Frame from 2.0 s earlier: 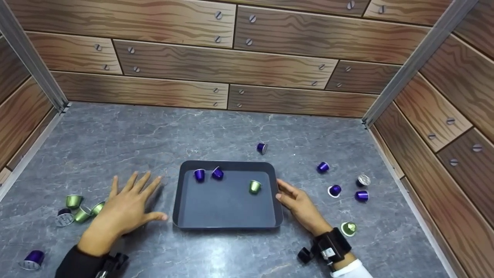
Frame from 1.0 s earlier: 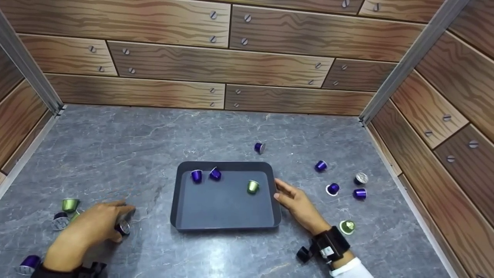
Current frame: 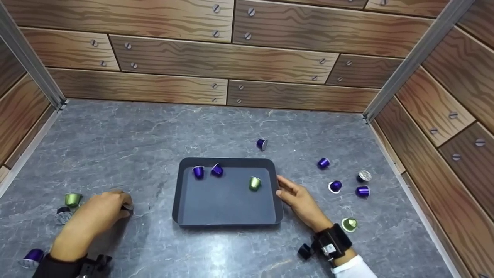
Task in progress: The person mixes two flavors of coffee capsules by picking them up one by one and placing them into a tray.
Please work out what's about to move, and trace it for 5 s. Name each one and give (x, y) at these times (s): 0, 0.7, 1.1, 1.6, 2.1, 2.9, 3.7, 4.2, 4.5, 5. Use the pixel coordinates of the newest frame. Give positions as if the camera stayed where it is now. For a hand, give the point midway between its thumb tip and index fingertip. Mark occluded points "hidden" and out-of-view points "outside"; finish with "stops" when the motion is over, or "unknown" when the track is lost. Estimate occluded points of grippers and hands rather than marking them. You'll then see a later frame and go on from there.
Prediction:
purple coffee capsule: (127, 208) (136, 187) (148, 178) (167, 161) (182, 154) (198, 151) (210, 161) (212, 169) (211, 173) (209, 178)
left hand: (141, 212) (153, 192) (165, 181) (184, 165) (197, 159) (213, 157) (221, 166) (223, 174) (223, 178) (221, 182)

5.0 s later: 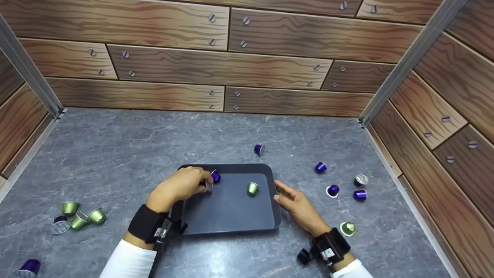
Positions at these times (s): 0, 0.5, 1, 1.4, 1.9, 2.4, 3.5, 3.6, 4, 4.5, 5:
left hand: (219, 188) (219, 185) (220, 176) (212, 173) (196, 175) (177, 178) (121, 179) (115, 181) (102, 186) (100, 190) (89, 191)

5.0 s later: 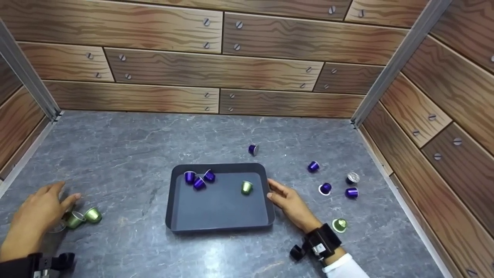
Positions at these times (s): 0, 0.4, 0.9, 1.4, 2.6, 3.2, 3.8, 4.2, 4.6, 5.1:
green coffee capsule: hidden hidden (67, 202) (68, 201) (98, 179) (130, 169) (160, 160) (178, 156) (192, 159) (205, 165)
left hand: (85, 191) (90, 196) (88, 203) (86, 206) (116, 181) (147, 173) (178, 166) (195, 163) (209, 167) (218, 174)

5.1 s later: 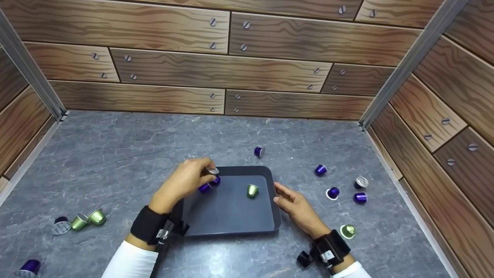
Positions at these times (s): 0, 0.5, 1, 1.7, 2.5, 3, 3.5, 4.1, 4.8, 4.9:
green coffee capsule: (211, 171) (216, 181) (217, 193) (218, 213) stops
left hand: (223, 177) (227, 187) (228, 198) (225, 188) (217, 177) (202, 177) (181, 183) (152, 193) (122, 211) (120, 213)

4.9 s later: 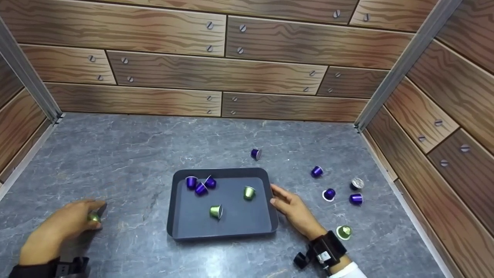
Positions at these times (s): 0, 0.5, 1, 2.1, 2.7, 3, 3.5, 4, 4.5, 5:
green coffee capsule: (93, 219) (90, 214) (95, 205) (146, 171) (172, 155) (178, 150) (197, 156) (211, 164) (215, 170) (217, 181)
left hand: (116, 216) (109, 216) (115, 205) (162, 172) (186, 158) (192, 155) (210, 161) (222, 168) (226, 173) (228, 185)

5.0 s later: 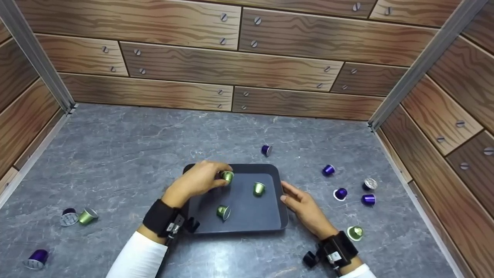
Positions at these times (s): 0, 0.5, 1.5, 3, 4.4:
green coffee capsule: (227, 176) (229, 188) (221, 186) stops
green coffee capsule: (87, 216) (87, 216) (87, 216) (87, 216) (95, 209)
left hand: (238, 180) (237, 184) (222, 172) (167, 184) (113, 213)

